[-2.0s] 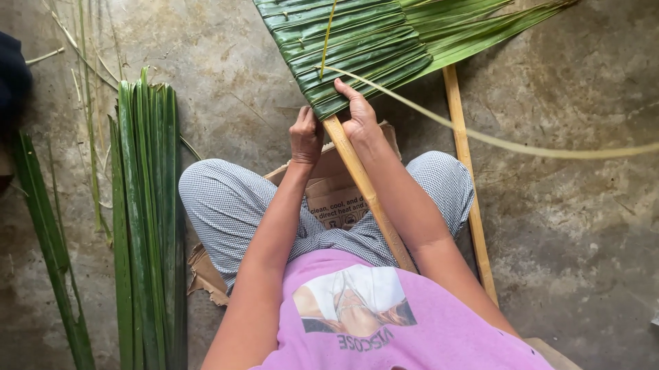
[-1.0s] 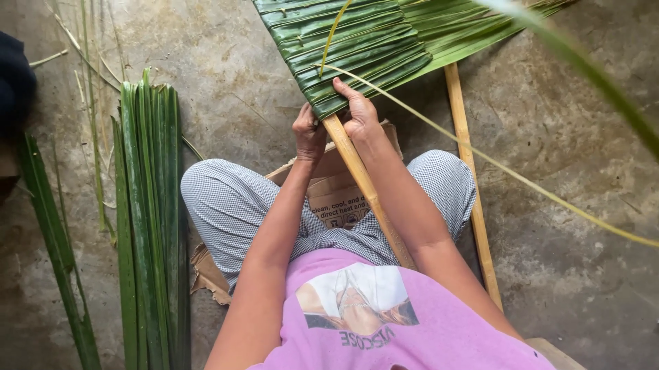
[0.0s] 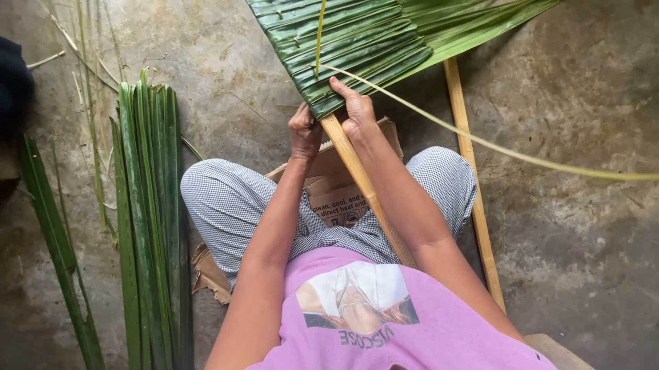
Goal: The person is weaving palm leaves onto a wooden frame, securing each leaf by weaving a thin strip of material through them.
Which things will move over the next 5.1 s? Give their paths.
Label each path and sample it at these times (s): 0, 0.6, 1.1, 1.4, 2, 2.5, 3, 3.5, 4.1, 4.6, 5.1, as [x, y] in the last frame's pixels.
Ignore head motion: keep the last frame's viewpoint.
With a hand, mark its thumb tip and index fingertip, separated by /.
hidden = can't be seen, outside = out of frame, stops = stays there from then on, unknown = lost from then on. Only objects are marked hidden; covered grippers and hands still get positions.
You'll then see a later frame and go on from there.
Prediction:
thin weaving strip: [463, 134] [296, 64] [292, 54] [288, 44] [308, 53] [302, 33] [293, 34] [300, 31] [306, 35] [327, 41] [369, 45]
left hand: [325, 112]/[326, 108] [327, 103]/[322, 98] [323, 88]/[324, 91] [310, 77]/[320, 86] outside outside [304, 43]/[296, 44] [302, 56]/[303, 51] [330, 89]/[327, 95] [312, 91]/[320, 79] [373, 103]/[377, 100]
right hand: [333, 77]/[338, 87] [328, 89]/[337, 97] [329, 91]/[338, 98] [328, 91]/[338, 99] [332, 89]/[336, 98] [330, 90]/[333, 99] [327, 89]/[330, 95] [325, 89]/[326, 91] [328, 86]/[337, 98] [325, 87]/[335, 97] [329, 92]/[327, 91]

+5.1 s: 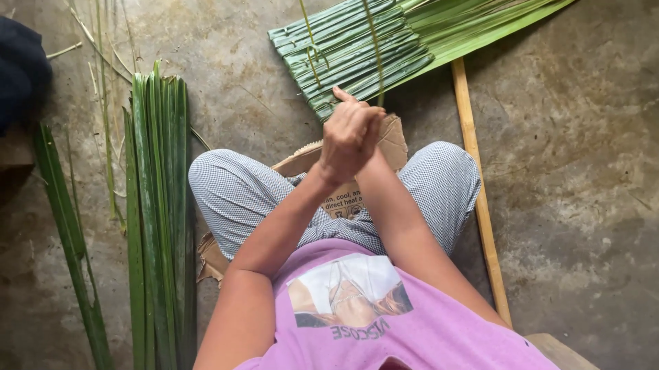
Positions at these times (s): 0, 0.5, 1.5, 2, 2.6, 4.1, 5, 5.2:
palm leaf panel on bamboo slat: [362, 51] [360, 52] [362, 56] [360, 61] [358, 54] [361, 65] [359, 34] [359, 35]
thin weaving strip: [378, 57] [383, 28] [324, 65] [355, 81] [368, 75] [335, 40] stops
long green palm leaf: hidden hidden hidden hidden hidden hidden [180, 207] [184, 187]
left hand: [381, 113]/[385, 110] [341, 102]/[348, 94] [336, 100]/[347, 98] [358, 137]/[371, 142] [365, 139]/[377, 146] [192, 173]/[189, 173] [201, 183]/[186, 184] [190, 180]/[176, 176]
right hand: [337, 99]/[335, 98] [334, 92]/[338, 103] [335, 97]/[342, 103] [336, 109]/[338, 97] [332, 88]/[345, 97] [363, 149]/[351, 162] [347, 114]/[343, 116] [353, 109]/[352, 110]

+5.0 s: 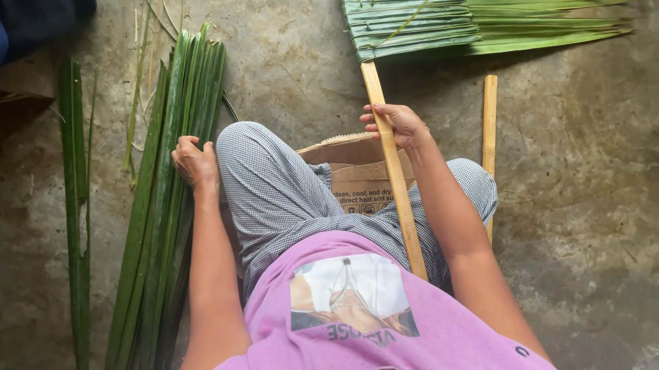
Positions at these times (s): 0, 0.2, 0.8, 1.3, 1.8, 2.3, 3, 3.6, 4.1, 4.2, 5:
long green palm leaf: [185, 164] [195, 145] [195, 152] [208, 160] [208, 120] [154, 130] [193, 145] [200, 142] [258, 75] [291, 84] [302, 85]
long green palm leaf: hidden hidden [199, 157] [214, 166] [194, 159] [191, 151] [198, 157] [200, 155] [258, 85] [290, 93] [300, 94]
left hand: [211, 145]/[197, 142] [202, 140]/[188, 132] [187, 130]/[185, 116] [235, 135]/[238, 114] [219, 113]/[220, 100] [209, 89]/[212, 78] [258, 106]/[265, 98] [271, 104]/[276, 95] [343, 84]/[336, 55] [350, 91]/[345, 62] [353, 91]/[356, 65]
right hand: [374, 106]/[369, 108] [381, 102]/[378, 104] [406, 95]/[405, 87] [267, 101]/[263, 76] [285, 99]/[282, 82] [295, 96]/[289, 81] [306, 100]/[305, 98] [321, 89]/[317, 97] [421, 65]/[416, 65] [429, 65]/[422, 65] [428, 60]/[424, 59]

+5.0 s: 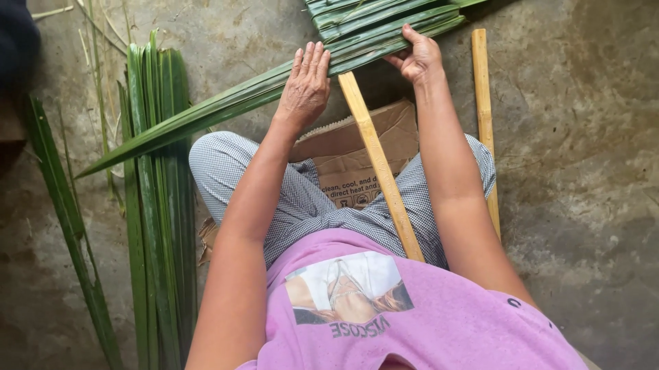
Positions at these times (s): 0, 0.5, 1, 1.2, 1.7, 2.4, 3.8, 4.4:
long green palm leaf: [273, 82] [279, 81] [280, 77] [276, 79] [274, 77] [271, 78] [266, 85] [343, 52]
long green palm leaf: [273, 92] [278, 91] [279, 87] [275, 89] [274, 87] [270, 89] [265, 96] [345, 58]
left hand: [327, 79]/[325, 51] [330, 77]/[328, 46] [329, 74]/[329, 43] [329, 75]/[329, 43] [328, 74]/[327, 43] [329, 75]/[327, 44] [304, 67]/[306, 66] [336, 40]/[329, 50]
right hand: [407, 26]/[403, 26] [407, 19]/[401, 21] [362, 39]/[359, 49] [349, 38]/[347, 43] [347, 39]/[348, 47] [346, 41]/[347, 45] stops

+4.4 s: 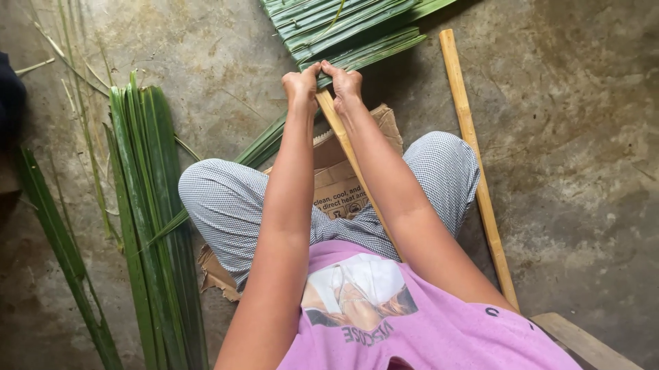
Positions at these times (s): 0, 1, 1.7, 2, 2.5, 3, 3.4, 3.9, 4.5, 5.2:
long green palm leaf: [324, 74] [368, 49] [379, 51] [381, 52] [378, 57] [383, 63] [383, 64] [380, 58] [382, 49] [378, 39]
long green palm leaf: [327, 80] [372, 56] [380, 59] [382, 61] [379, 64] [383, 71] [384, 72] [380, 66] [383, 56] [379, 46]
left hand: [317, 64]/[311, 74] [315, 66]/[318, 68] [319, 66]/[321, 70] [318, 69]/[318, 73] [300, 77]/[314, 76] [302, 67]/[309, 76] [300, 62]/[314, 68] [290, 74]/[303, 71] [300, 84]/[330, 89] [290, 73]/[311, 72]
right hand: [325, 65]/[325, 65] [339, 72]/[354, 86] [379, 28]/[366, 47] [370, 40]/[367, 43] [375, 42]/[371, 50] [380, 52]/[375, 60] [379, 55]/[375, 61] [382, 46]/[374, 58] [380, 36]/[374, 56] [374, 24]/[373, 39]

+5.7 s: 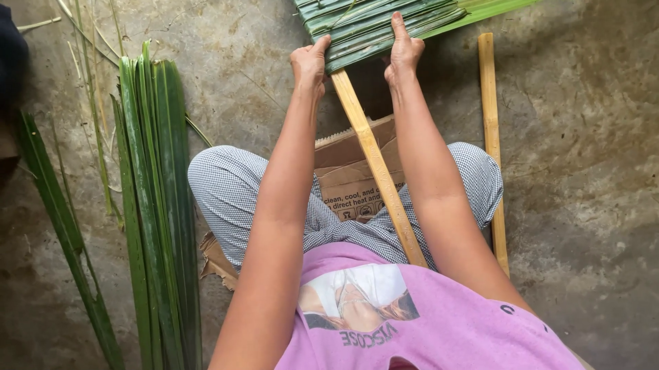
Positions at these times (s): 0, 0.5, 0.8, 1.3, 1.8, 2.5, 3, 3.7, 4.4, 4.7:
thin weaving strip: [348, 10] [348, 10] [348, 10] [348, 10] [348, 10] outside outside outside [444, 86] [371, 27]
left hand: [326, 37]/[331, 50] [329, 39]/[332, 48] [326, 41]/[329, 53] [328, 42]/[332, 51] [287, 18]/[287, 25] outside [311, 19]/[311, 18] [320, 28]/[320, 28] [325, 30]/[323, 30] [328, 31]/[324, 36]
right hand: [397, 13]/[391, 33] [391, 15]/[385, 34] [351, 32]/[345, 38] [351, 34]/[352, 38] [352, 40]/[352, 43] [349, 36]/[350, 38] [354, 33]/[352, 40] [349, 36]/[350, 38] [347, 32]/[351, 29] [348, 33]/[347, 36]

